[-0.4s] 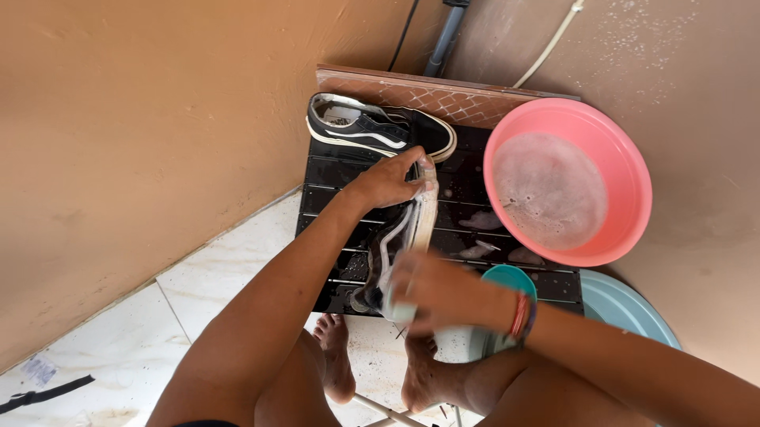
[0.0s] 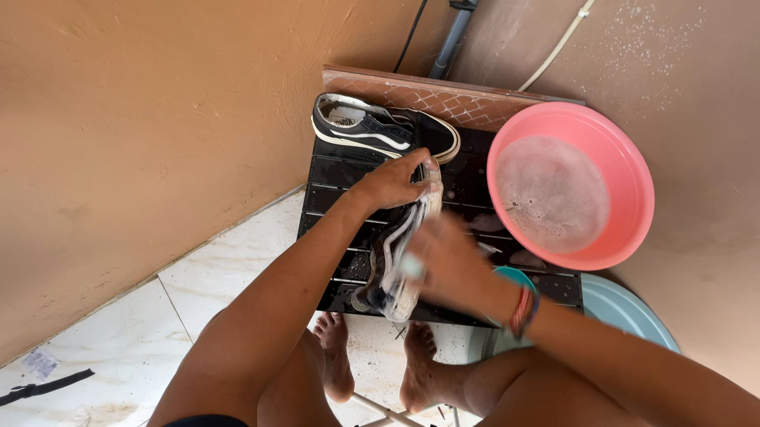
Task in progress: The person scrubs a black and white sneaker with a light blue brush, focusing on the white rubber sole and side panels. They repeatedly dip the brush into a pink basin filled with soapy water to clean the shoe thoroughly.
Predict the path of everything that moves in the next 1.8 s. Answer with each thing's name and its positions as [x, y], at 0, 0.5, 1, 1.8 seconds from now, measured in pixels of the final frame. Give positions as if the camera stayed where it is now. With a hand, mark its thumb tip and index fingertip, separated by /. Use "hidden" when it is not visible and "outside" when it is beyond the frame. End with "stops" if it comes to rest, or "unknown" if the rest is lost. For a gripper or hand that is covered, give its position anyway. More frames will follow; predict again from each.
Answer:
light blue scrub brush: [412, 266] [428, 225] [417, 255] [440, 208]
right hand: [403, 273]/[412, 254] [413, 231]/[430, 220] [402, 265]/[416, 243] [427, 219]/[442, 208]

